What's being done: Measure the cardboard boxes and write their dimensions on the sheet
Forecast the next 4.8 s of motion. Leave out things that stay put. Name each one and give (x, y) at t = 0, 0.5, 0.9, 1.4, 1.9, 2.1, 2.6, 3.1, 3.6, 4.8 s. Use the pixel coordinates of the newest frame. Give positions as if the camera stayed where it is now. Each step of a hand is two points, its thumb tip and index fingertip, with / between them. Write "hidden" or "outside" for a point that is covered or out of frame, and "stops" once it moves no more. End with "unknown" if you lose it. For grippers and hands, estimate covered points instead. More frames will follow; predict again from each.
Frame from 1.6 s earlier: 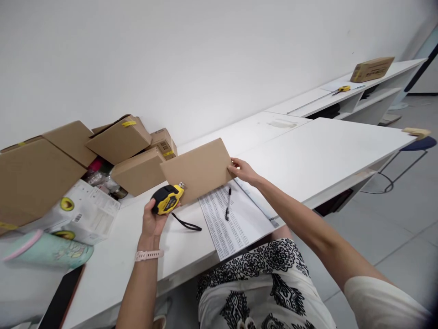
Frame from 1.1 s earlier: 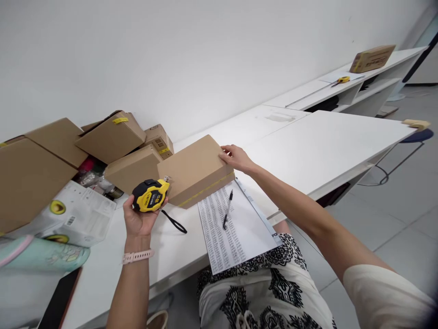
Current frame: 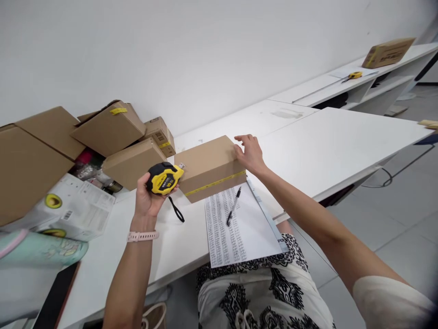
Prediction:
yellow and black tape measure: (164, 179) (168, 177) (152, 177) (150, 174) (152, 174) (152, 174) (151, 198) (216, 207) (238, 202) (169, 217)
left hand: (151, 170)/(162, 166) (153, 168)/(163, 165) (139, 169)/(144, 170) (127, 167)/(147, 169) (130, 168)/(149, 171) (131, 167)/(149, 171) (135, 198)/(148, 191) (216, 201)/(225, 193) (242, 200)/(240, 186) (167, 225)/(166, 201)
right hand: (233, 143)/(232, 140) (206, 150)/(212, 159) (231, 138)/(231, 143) (228, 145)/(230, 143) (227, 145)/(230, 144) (228, 145)/(231, 143) (225, 120)/(229, 125) (203, 137)/(206, 141) (202, 143)/(207, 145) (252, 161)/(245, 155)

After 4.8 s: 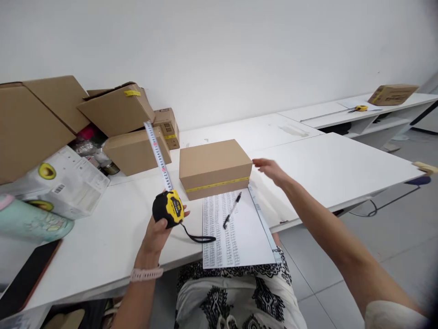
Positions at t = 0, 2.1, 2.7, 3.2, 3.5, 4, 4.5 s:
cardboard box with yellow tape: (215, 168) (215, 168) (215, 168) (215, 168) (215, 168) (217, 169) (213, 158)
yellow and black tape measure: (169, 209) (240, 225) (249, 227) (232, 231) (224, 218) (180, 198) (168, 159)
left hand: (168, 217)/(168, 193) (241, 215)/(247, 205) (259, 227)/(258, 217) (248, 236)/(232, 198) (235, 243)/(205, 179) (181, 203)/(176, 182) (162, 147)/(167, 147)

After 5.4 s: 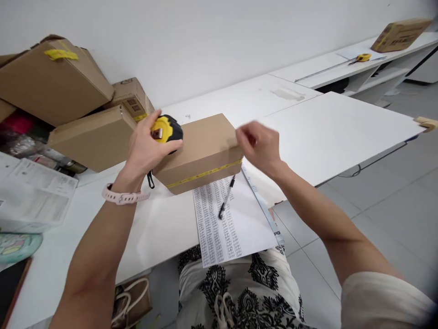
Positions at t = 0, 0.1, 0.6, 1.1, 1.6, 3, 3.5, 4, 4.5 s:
yellow and black tape measure: (166, 132) (175, 133) stops
black and clear pen: (227, 196) (227, 196) (239, 211) (256, 177) (250, 169) (247, 167) stops
left hand: (181, 140)/(163, 112) (187, 145)/(174, 116) (209, 186)/(201, 157) (238, 225)/(228, 186) (231, 205)/(229, 190) stops
right hand: (239, 135)/(235, 142) (233, 167)/(232, 175) (242, 192)/(247, 200) (234, 181)/(238, 180) (229, 176)/(236, 177) stops

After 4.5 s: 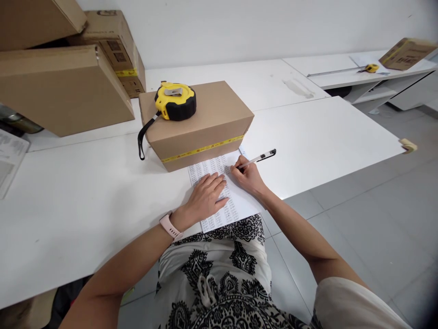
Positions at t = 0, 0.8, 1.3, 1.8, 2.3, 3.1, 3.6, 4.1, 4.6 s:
black and clear pen: (253, 160) (254, 160) (254, 159) (255, 159) (255, 159) (258, 158) (239, 180) (215, 182) (215, 182)
left hand: (227, 197)/(227, 183) (228, 197)/(228, 183) (228, 197)/(227, 183) (228, 198)/(228, 183) (227, 198)/(227, 183) (227, 198)/(227, 184) (194, 173)/(195, 175) (194, 101)/(161, 64) (199, 110)/(173, 87)
right hand: (231, 168)/(237, 171) (231, 167)/(238, 170) (232, 168)/(238, 170) (232, 168)/(238, 170) (232, 168)/(238, 169) (235, 164)/(241, 168) (245, 168)/(231, 165) stops

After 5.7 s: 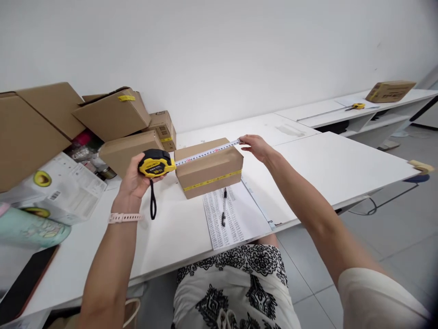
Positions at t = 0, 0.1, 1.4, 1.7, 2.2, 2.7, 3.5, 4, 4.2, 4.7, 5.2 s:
yellow and black tape measure: (156, 164) (156, 164) (160, 164) (159, 163) (157, 163) (156, 163) (156, 163) (188, 208) (209, 214) (228, 189) (231, 191)
left hand: (147, 152)/(154, 155) (145, 153)/(152, 156) (161, 166)/(163, 165) (155, 165)/(161, 163) (153, 164)/(160, 163) (152, 163)/(158, 163) (151, 162)/(157, 163) (162, 221)/(179, 195) (191, 215)/(200, 202) (218, 189)/(232, 185) (221, 192)/(237, 190)
right hand: (237, 140)/(240, 142) (235, 141)/(238, 144) (232, 148)/(234, 145) (232, 147)/(234, 145) (233, 148)/(234, 146) (233, 148)/(233, 146) (232, 147)/(235, 147) (218, 133)/(222, 135) (204, 139)/(209, 140) (201, 143)/(205, 142) (203, 144)/(206, 142)

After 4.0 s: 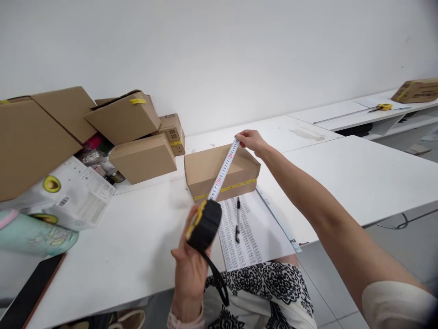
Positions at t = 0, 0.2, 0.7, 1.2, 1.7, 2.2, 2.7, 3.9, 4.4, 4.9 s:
yellow and black tape measure: (203, 226) (226, 231) (250, 205) (255, 208) (243, 207) (185, 220) (164, 197) (259, 217) (273, 225) (273, 225)
left hand: (175, 244)/(192, 208) (206, 233)/(214, 214) (239, 204)/(253, 198) (244, 209)/(260, 205) (229, 186)/(244, 192) (175, 209)/(185, 203) (146, 180)/(171, 175) (239, 187)/(254, 193) (247, 196)/(263, 200) (246, 194)/(261, 198)
right hand: (233, 137)/(237, 139) (218, 143)/(222, 144) (213, 147)/(218, 147) (215, 148)/(219, 146) (214, 139)/(217, 140) (261, 180)/(253, 173) (252, 147)/(254, 156) unknown

